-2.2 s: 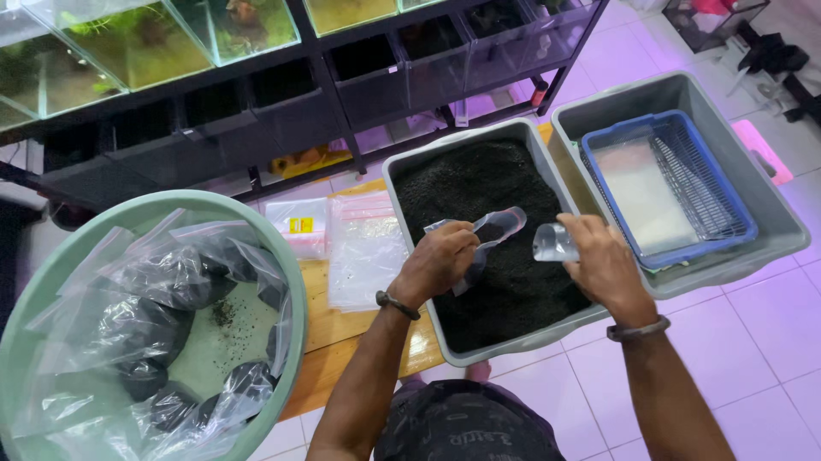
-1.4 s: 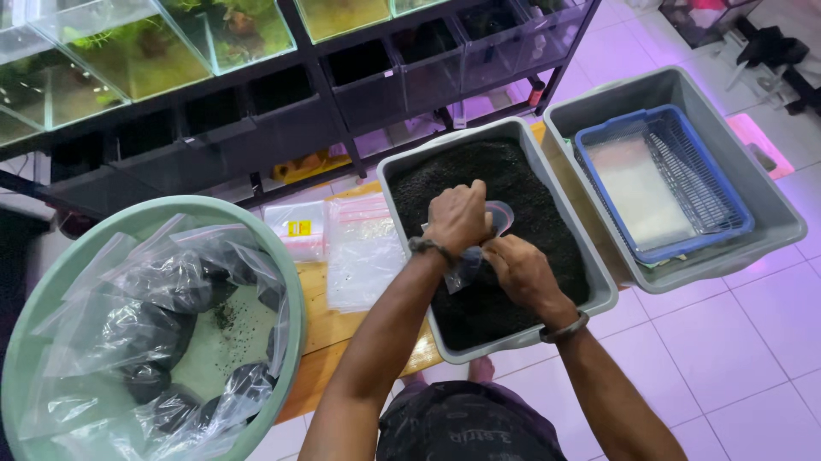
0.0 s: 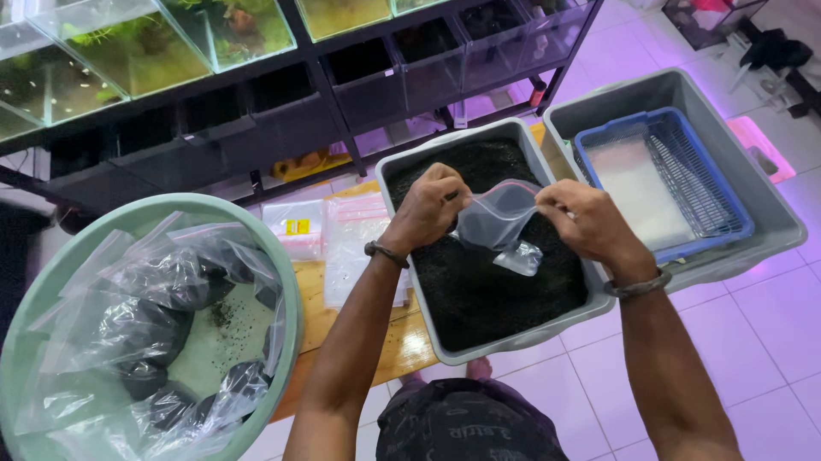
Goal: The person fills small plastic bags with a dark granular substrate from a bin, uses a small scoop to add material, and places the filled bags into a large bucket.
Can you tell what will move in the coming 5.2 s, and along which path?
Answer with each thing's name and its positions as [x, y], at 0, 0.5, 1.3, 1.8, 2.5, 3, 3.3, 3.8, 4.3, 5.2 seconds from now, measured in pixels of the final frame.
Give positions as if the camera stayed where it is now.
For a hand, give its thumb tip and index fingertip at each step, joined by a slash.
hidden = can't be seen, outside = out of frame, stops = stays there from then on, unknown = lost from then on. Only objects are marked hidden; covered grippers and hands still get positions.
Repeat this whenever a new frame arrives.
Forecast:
clear zip bag of dark substrate: [495, 218] [473, 215] [409, 250] [484, 218] [508, 210] [504, 209] [505, 206] [501, 213] [506, 207] [509, 212]
left hand: [468, 200]/[469, 197] [439, 205]/[444, 199] [369, 240]/[371, 236] [452, 198]/[452, 200] [479, 192]/[482, 189] [502, 214]/[497, 201] [493, 205]/[491, 204] [503, 215]/[500, 214] [497, 189]/[494, 198] [511, 186]/[507, 181]
right hand: [538, 207]/[535, 205] [525, 197]/[520, 196] [448, 228]/[445, 227] [541, 186]/[539, 186] [539, 218]/[558, 152] [515, 221]/[515, 200] [523, 199]/[519, 200] [504, 216]/[503, 210] [529, 182]/[523, 184] [510, 180]/[507, 175]

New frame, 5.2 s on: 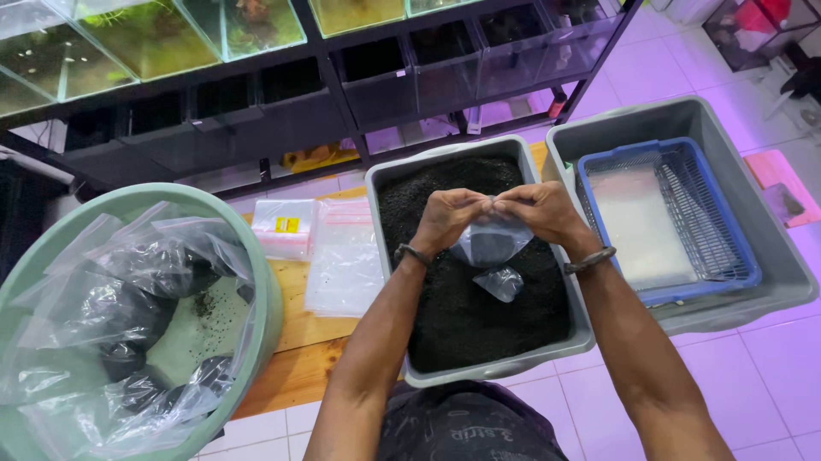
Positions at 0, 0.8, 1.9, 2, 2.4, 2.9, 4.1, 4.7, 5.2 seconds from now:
clear zip bag of dark substrate: [493, 236] [488, 231] [494, 233] [491, 233] [493, 227] [443, 219] [70, 349] [86, 358] [97, 375]
left hand: [498, 208]/[496, 202] [454, 202]/[445, 184] [485, 220]/[476, 196] [484, 228]/[477, 210] [468, 204]/[477, 217] [411, 204]/[424, 214] [34, 364]/[65, 356] [86, 380]/[113, 385] [106, 380]/[131, 388]
right hand: [496, 203]/[493, 197] [499, 207]/[497, 204] [518, 225]/[519, 212] [516, 225]/[515, 216] [526, 208]/[519, 224] [480, 183]/[473, 204] [118, 288]/[141, 300] [86, 320]/[124, 322] [90, 344]/[117, 333]

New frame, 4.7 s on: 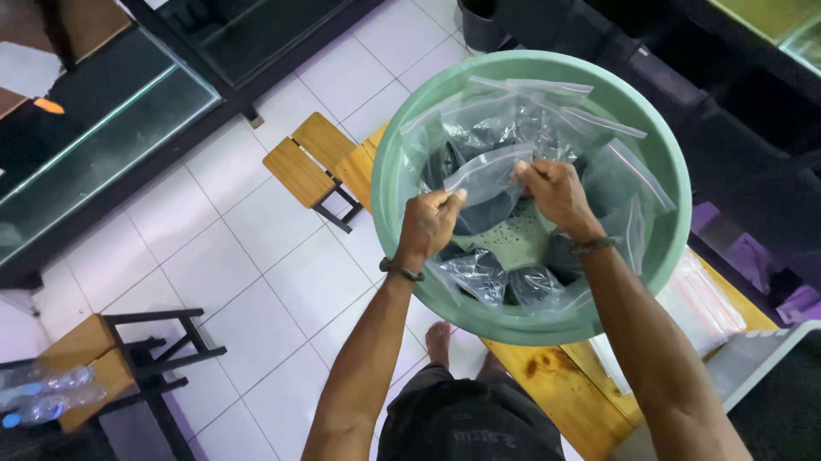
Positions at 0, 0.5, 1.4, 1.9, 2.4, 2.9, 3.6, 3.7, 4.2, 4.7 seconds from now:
clear zip bag of dark substrate: [488, 190] [450, 188] [438, 190] [423, 192] [435, 203] stops
clear zip bag: hidden hidden hidden hidden hidden hidden [656, 319] [647, 316] [650, 324] [657, 341]
left hand: [459, 195]/[459, 212] [452, 200]/[450, 218] [433, 211]/[433, 226] [456, 221]/[446, 209] [525, 216]/[521, 195] [694, 298]/[700, 275] [634, 328]/[635, 312] [612, 331]/[608, 300] [610, 336]/[599, 315] [625, 363]/[624, 361]
right hand: [511, 162]/[517, 187] [455, 154]/[470, 165] [440, 219]/[459, 181] [444, 214]/[451, 181] [497, 222]/[513, 187] [683, 279]/[709, 268] [643, 329]/[666, 331] [629, 337]/[661, 345] [661, 357]/[665, 363] [637, 381]/[635, 385]

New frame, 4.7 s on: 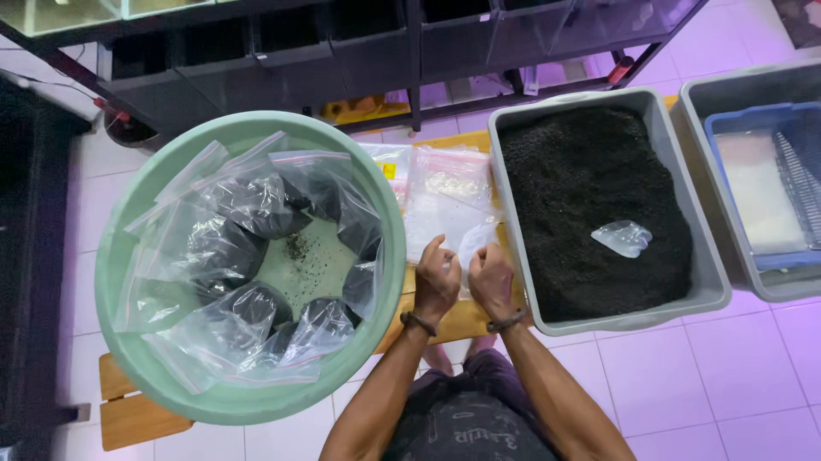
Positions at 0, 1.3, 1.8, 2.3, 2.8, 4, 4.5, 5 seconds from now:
small clear plastic scoop: [622, 238] [622, 238] [622, 238] [622, 238] [622, 238] [622, 238] [596, 239] [673, 260]
clear zip bag: [455, 220] [597, 233] [589, 199] [638, 174] [663, 190] [581, 205] [571, 188] [556, 226]
left hand: [453, 258]/[452, 258] [593, 261]/[593, 255] [551, 186]/[552, 179] [680, 179]/[667, 181] [652, 185]/[655, 182] [579, 204]/[580, 204] [592, 211]/[601, 203] [576, 240]/[590, 223]
right hand: [477, 254]/[480, 257] [607, 219]/[623, 197] [639, 197]/[630, 196] [648, 202]/[658, 198] [702, 171]/[697, 179] [649, 203]/[656, 192] [598, 261]/[600, 225] [689, 276]/[675, 251]

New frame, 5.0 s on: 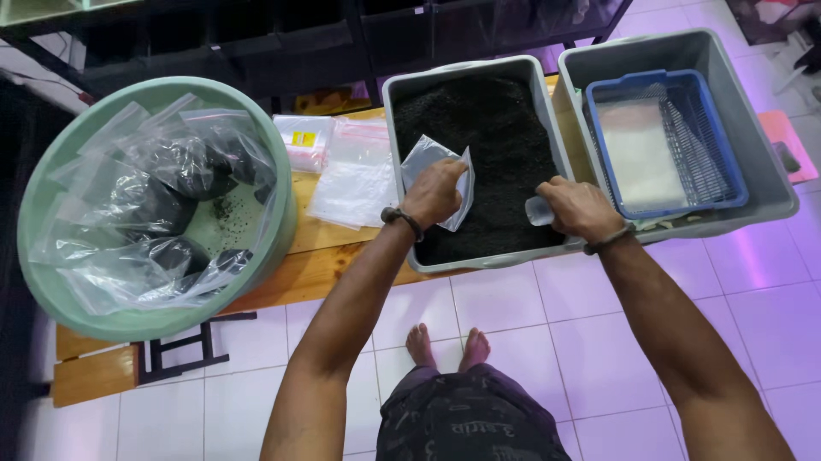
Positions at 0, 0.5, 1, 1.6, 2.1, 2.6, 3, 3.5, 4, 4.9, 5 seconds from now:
small clear plastic scoop: [541, 210] [489, 220] [516, 169] [509, 154] [488, 225] [530, 183] [502, 157] [521, 164] [483, 231] [510, 159] [492, 157]
clear zip bag: [440, 182] [444, 187] [457, 186] [459, 186] [457, 184] [464, 182] stops
left hand: [453, 192]/[466, 176] [452, 188]/[475, 183] [470, 178]/[492, 167] [461, 166]/[477, 157] [454, 171]/[466, 153] [462, 171]/[473, 144] [478, 171]/[487, 144] [461, 167]/[472, 145] [462, 171]/[472, 146] [472, 169]/[482, 144] [475, 168]/[483, 142]
right hand: [558, 225]/[546, 202] [485, 236]/[481, 206] [518, 193]/[520, 146] [526, 176]/[507, 133] [498, 234]/[484, 213] [525, 213]/[534, 165] [517, 178]/[508, 140] [538, 189]/[525, 137] [499, 240]/[479, 224] [516, 183]/[505, 134] [512, 179]/[490, 141]

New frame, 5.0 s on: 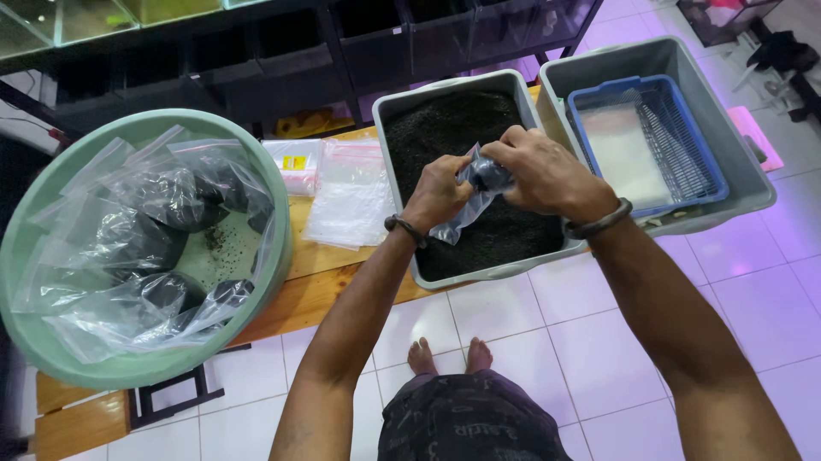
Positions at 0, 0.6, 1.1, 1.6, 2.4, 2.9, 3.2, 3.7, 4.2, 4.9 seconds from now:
small clear plastic scoop: [490, 172] [526, 205] [501, 218] [524, 160] [527, 199] [482, 239] [515, 222] [511, 160] [524, 170] [503, 237]
clear zip bag: [466, 200] [459, 197] [459, 195] [465, 195] [455, 186] [460, 192] stops
left hand: [470, 182]/[476, 157] [452, 189]/[460, 161] [453, 185]/[459, 158] [463, 183]/[470, 157] [444, 170]/[451, 147] [454, 177]/[460, 152] stops
right hand: [510, 191]/[486, 155] [543, 219]/[524, 185] [501, 238]/[493, 203] [533, 188]/[537, 135] [544, 218]/[526, 176] [488, 253]/[473, 224] [514, 247]/[510, 207] [514, 193]/[513, 138] [545, 193]/[524, 139] [514, 252]/[494, 221]

